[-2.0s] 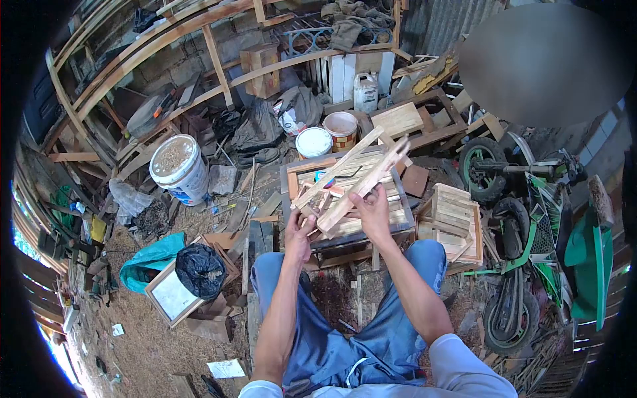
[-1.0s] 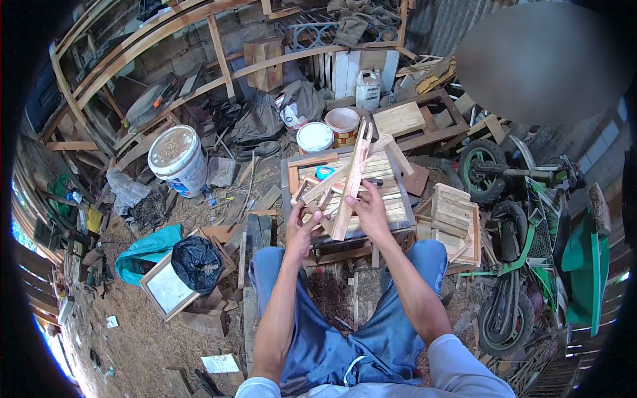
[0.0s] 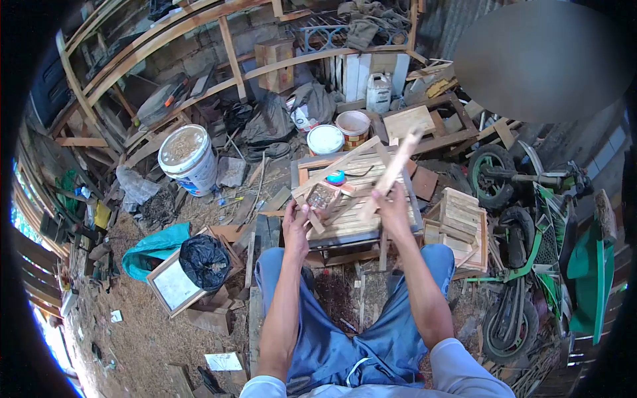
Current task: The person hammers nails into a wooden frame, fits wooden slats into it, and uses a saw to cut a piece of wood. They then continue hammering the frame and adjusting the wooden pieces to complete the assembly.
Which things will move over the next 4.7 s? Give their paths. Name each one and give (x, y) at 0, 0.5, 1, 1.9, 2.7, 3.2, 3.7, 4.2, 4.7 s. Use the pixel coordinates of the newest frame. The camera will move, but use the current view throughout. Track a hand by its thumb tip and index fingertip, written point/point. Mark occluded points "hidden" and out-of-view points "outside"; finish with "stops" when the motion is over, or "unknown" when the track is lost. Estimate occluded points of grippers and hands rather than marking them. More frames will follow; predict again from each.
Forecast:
three-sided wooden frame: (336, 166) (310, 176) (316, 180) (313, 186) (336, 212) (332, 216) (331, 213) (329, 205) (323, 181)
thick pale wooden batten: (391, 174) (387, 186) (347, 203) stops
wooden-handled hammer: (384, 239) (384, 239) (369, 218) (331, 243) (267, 276) (258, 262) (283, 243) (394, 191) (390, 210)
left hand: (306, 205)/(303, 198) (295, 212)/(283, 200) (307, 215)/(295, 200) (287, 229)/(284, 221) (294, 241)/(288, 227) (294, 238)/(289, 225) (293, 235)/(287, 221) (290, 227)/(282, 213) (279, 210)/(286, 206)
right hand: (374, 191)/(384, 182) (389, 203)/(397, 198) (376, 223)/(385, 207) (366, 223)/(371, 211) (319, 267)/(325, 261) (307, 260)/(314, 252) (314, 258)/(321, 249) (397, 204)/(401, 197) (397, 205)/(400, 200)

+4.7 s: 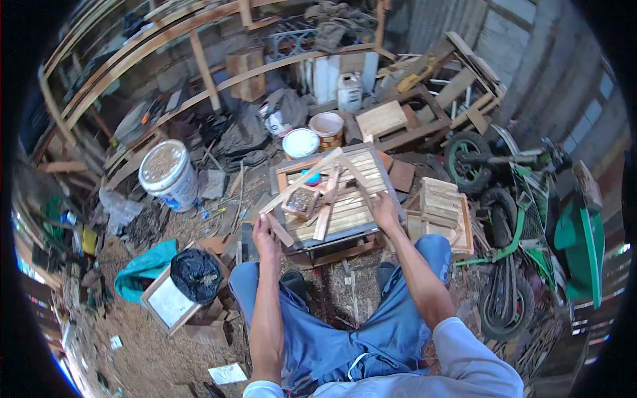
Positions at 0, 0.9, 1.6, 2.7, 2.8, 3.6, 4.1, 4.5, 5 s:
three-sided wooden frame: (302, 182) (310, 212) (174, 261) (249, 228) (248, 226) hidden hidden hidden hidden
wooden box with slatted panels: (442, 214) (442, 214) (442, 214) (442, 214) (442, 214) (443, 218) (439, 220) (449, 218) (455, 216)
left hand: (262, 215)/(268, 210) (259, 225)/(259, 221) (161, 302)/(162, 299) (246, 251)/(246, 244) (244, 245)/(244, 238) (434, 214)/(430, 205) (432, 221)/(426, 213) (449, 224)/(447, 211) (482, 240)/(489, 235)
right hand: (376, 198)/(378, 193) (362, 238)/(364, 225) (211, 262)/(207, 241) (272, 263)/(272, 256) (274, 265)/(275, 256) (463, 230)/(461, 234) (456, 240)/(456, 238) (473, 231)/(473, 229) (486, 237)/(491, 233)

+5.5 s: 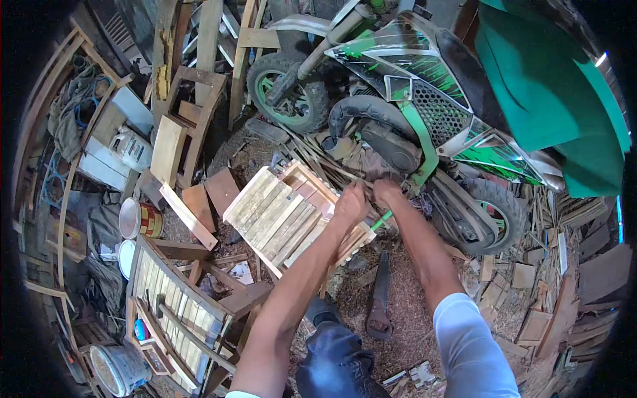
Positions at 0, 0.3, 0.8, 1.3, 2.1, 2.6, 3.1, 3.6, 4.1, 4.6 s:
bundle of thin wooden slats: (333, 169) (333, 169) (343, 179) (335, 171) (330, 156) (313, 155) (267, 106) (186, 203) (254, 296) (274, 305)
left hand: (365, 199)/(363, 185) (358, 186)/(358, 177) (346, 172)/(345, 158) (328, 178)/(344, 160) (315, 143)/(321, 140) (312, 146)/(320, 138) (272, 113)/(279, 107) (177, 200)/(208, 201) (259, 305)/(259, 296) (286, 323)/(289, 320)
right hand: (380, 197)/(380, 194) (367, 189)/(366, 194) (353, 184)/(355, 182) (332, 194)/(349, 173) (348, 185)/(348, 174) (340, 189)/(341, 172) (302, 136)/(302, 116) (185, 199)/(190, 183) (251, 289)/(257, 283) (284, 314)/(284, 310)

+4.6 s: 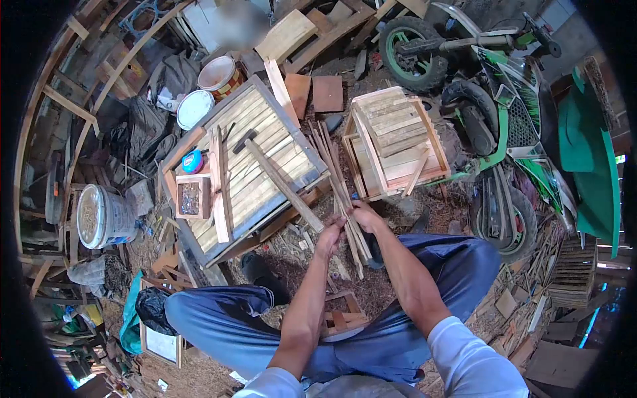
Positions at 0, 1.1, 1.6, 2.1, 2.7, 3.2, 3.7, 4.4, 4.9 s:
wooden-handled hammer: (281, 183) (281, 183) (281, 183) (281, 183) (281, 183) (281, 183) (281, 183) (257, 172) (244, 201)
bundle of thin wooden slats: (340, 197) (335, 236) stops
long thin wooden slat: hidden (366, 175) (325, 118) (199, 149) (146, 143) (170, 196) (186, 216) (168, 248) (186, 255)
left hand: (344, 217)/(347, 216) (375, 184)/(372, 180) (312, 123)/(314, 109) (91, 80)/(114, 59) (157, 163)/(156, 142) (169, 198)/(181, 201) (207, 203)/(205, 198) (174, 223)/(174, 220) (200, 212)/(196, 208)
right hand: (345, 209)/(343, 206) (377, 191)/(369, 196) (339, 237)/(338, 222) (301, 248)/(300, 233) (245, 221)/(243, 199) (283, 187)/(280, 177) (250, 166)/(255, 156) (277, 188)/(283, 179) (239, 203)/(242, 187)

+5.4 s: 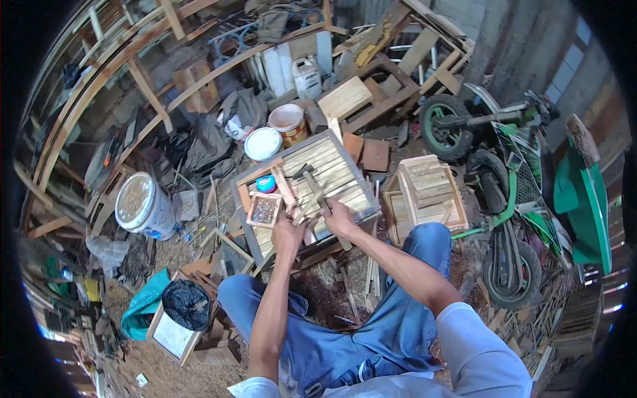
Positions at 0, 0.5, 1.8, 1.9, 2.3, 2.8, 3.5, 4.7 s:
thick pale wooden batten: (291, 201) (361, 175) (440, 208) stops
wooden-handled hammer: (321, 202) (423, 198) (441, 221) stops
long thin wooden slat: (287, 237) (362, 193) (402, 204) (390, 195) (312, 223) (319, 222) (326, 220) (326, 220)
handsaw with dark handle: hidden hidden hidden hidden hidden hidden (487, 279) (487, 263)
left hand: (308, 221)/(289, 213) (373, 200)/(359, 197) (445, 178)/(435, 174) (434, 184)/(424, 177) (317, 230)/(320, 218) (321, 226)/(322, 216) (423, 252)/(426, 246) (485, 272)/(477, 266)
right hand: (320, 210)/(324, 198) (416, 197)/(418, 193) (485, 179)/(466, 170) (474, 175)/(457, 165) (393, 190)/(409, 178) (391, 211)/(388, 192) (461, 239)/(459, 231) (480, 288)/(488, 280)

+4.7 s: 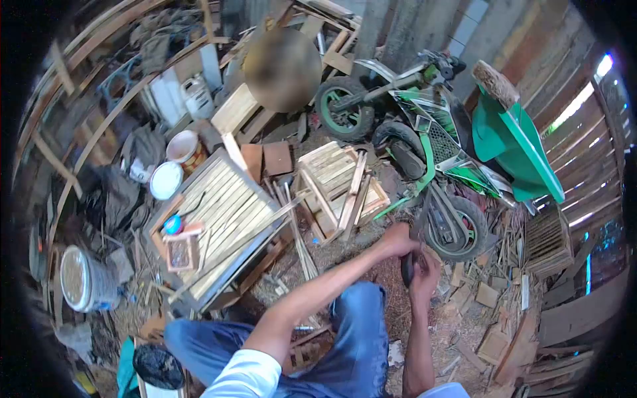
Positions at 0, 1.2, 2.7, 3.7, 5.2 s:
long thin wooden slat: (239, 249) (235, 246) (228, 244) (225, 250) (230, 242)
handsaw with dark handle: (416, 239) (272, 127) (285, 222) (291, 228) (297, 226)
left hand: (419, 246)/(409, 241) (265, 213)/(263, 208) (266, 204)/(242, 193) (266, 204)/(243, 193) (272, 201)/(245, 190)
right hand: (419, 263)/(426, 252) (280, 157)/(287, 172) (307, 249)/(317, 257) (309, 256)/(319, 260) (318, 252)/(329, 260)

